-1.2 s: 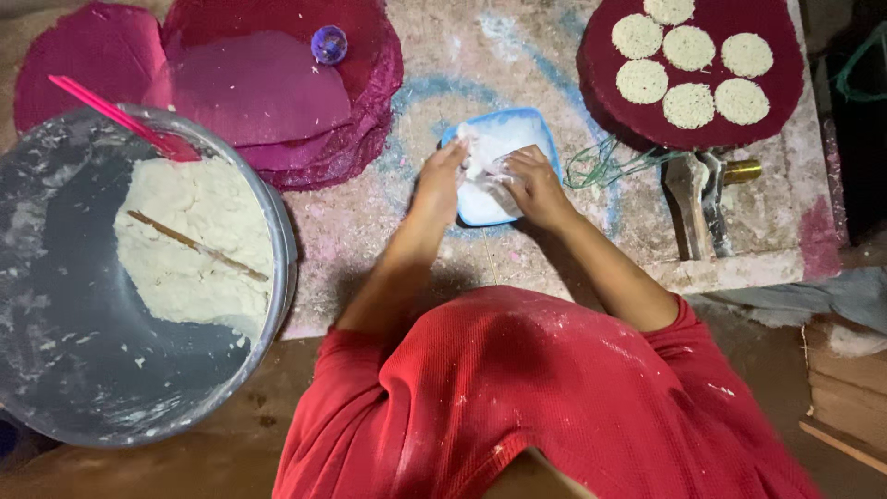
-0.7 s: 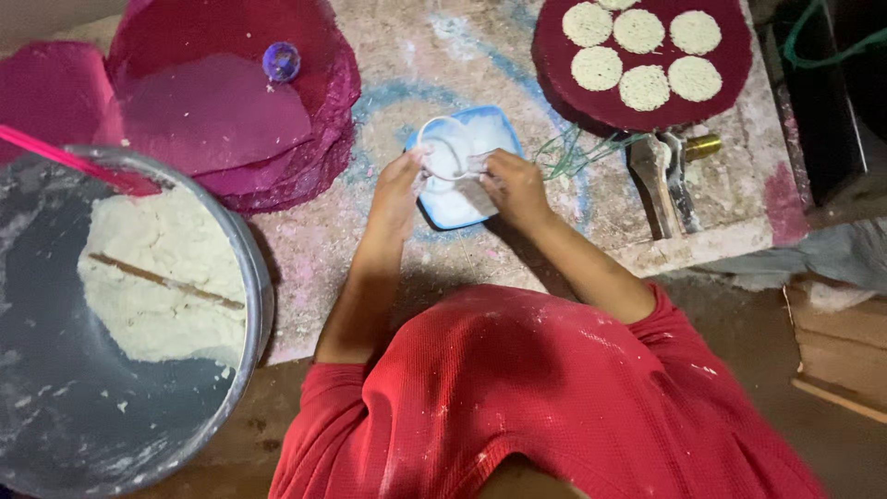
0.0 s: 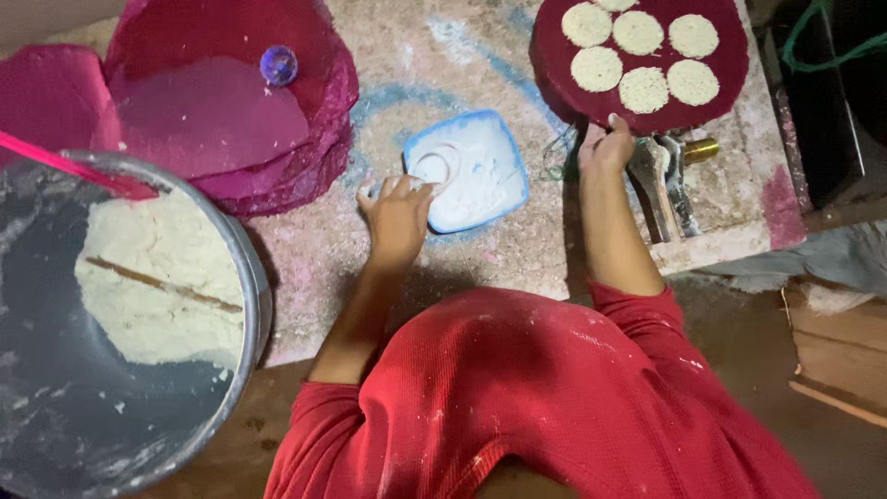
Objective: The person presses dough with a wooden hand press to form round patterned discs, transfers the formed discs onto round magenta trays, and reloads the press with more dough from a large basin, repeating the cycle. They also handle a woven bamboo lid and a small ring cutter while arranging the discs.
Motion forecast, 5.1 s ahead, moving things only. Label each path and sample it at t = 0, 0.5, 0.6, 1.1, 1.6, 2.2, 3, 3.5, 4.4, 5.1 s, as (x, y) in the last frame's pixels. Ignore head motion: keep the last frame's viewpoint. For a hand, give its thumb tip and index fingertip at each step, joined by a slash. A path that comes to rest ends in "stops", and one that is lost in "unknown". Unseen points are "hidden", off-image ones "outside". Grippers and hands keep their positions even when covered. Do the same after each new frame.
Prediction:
white plastic ring cutter: (431, 172) (334, 143) (346, 142) (419, 146) (423, 147) (380, 164) stops
round magenta tray with dough discs: (642, 54) (493, 133) (477, 157) (469, 156) stops
wooden hand press with brass nozzle: (663, 172) (663, 172) (663, 172) (663, 172) (647, 151) (153, 424) (14, 434) (14, 437) outside (26, 433)
thin wooden stick: (164, 284) (164, 284) (164, 284) (164, 284) (164, 284) (164, 284) hidden hidden (137, 211) hidden
left hand: (428, 197)/(433, 188) (349, 188)/(350, 175) (359, 191)/(361, 178) (420, 178)/(419, 169) (403, 146)/(389, 125) (381, 311)/(391, 245) (181, 386)/(200, 351) (134, 358)/(97, 356) (127, 346)/(74, 354) (113, 346)/(45, 366)
right hand: (619, 102)/(626, 87) (589, 180)/(573, 147) (577, 185)/(557, 158) (629, 160)/(620, 146) (655, 203)/(703, 174) (462, 268)/(440, 226) (216, 191)/(184, 212) (211, 187)/(210, 177) (206, 185)/(188, 165) (282, 258)/(288, 257)

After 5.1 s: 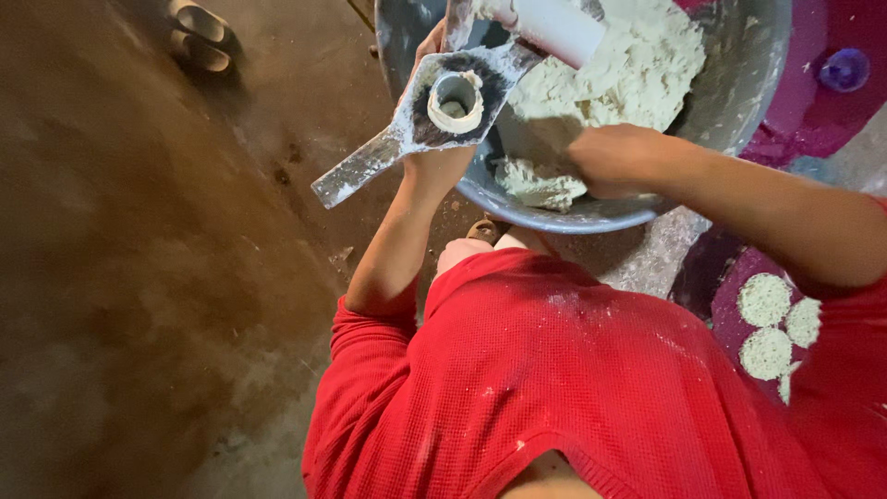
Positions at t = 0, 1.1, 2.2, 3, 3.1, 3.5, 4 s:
wooden hand press with brass nozzle: (457, 90) (498, 74) (476, 23) outside (628, 116) (712, 323) (764, 394)
thin wooden stick: hidden (570, 103) hidden (588, 128) stops
left hand: (492, 85)/(459, 32) (508, 114)/(504, 42) (478, 32)/outside (484, 52)/(499, 23) (562, 171)/(578, 167) (670, 331)/(712, 302) (712, 411)/(769, 396)
right hand: (594, 183)/(589, 183) (658, 124)/(646, 114) (540, 100)/(534, 70) (646, 50)/outside (815, 145)/(858, 16) (787, 431)/outside outside/(866, 487)

